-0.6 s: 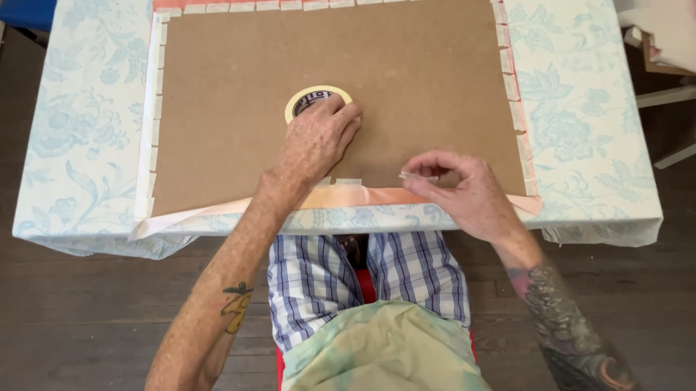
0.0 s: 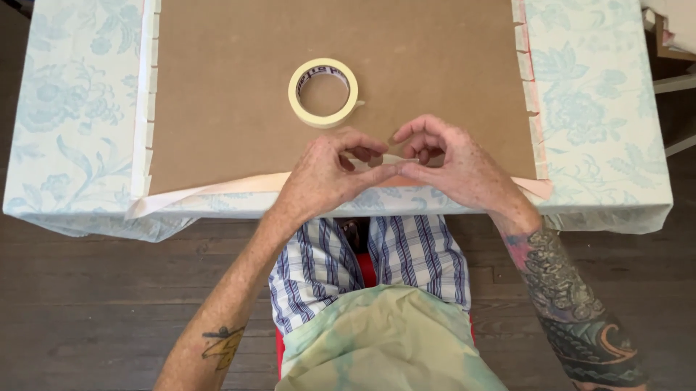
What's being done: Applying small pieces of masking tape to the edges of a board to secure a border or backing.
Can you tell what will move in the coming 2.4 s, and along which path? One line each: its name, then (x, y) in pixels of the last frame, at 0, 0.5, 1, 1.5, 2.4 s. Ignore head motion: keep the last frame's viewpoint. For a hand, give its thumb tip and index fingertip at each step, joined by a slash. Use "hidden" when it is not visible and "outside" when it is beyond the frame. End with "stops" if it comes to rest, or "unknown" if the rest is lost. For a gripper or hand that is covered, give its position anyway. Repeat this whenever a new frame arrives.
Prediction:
small piece of masking tape: (394, 160) (388, 164) (383, 168) stops
left hand: (392, 171)/(389, 152) (382, 167)/(385, 160) (380, 167)/(378, 163) (377, 168)/(379, 163) (372, 170)/(378, 163)
right hand: (395, 177)/(394, 141) (393, 169)/(393, 160) (391, 174)/(398, 145) (391, 176)/(396, 147) (395, 177)/(393, 159)

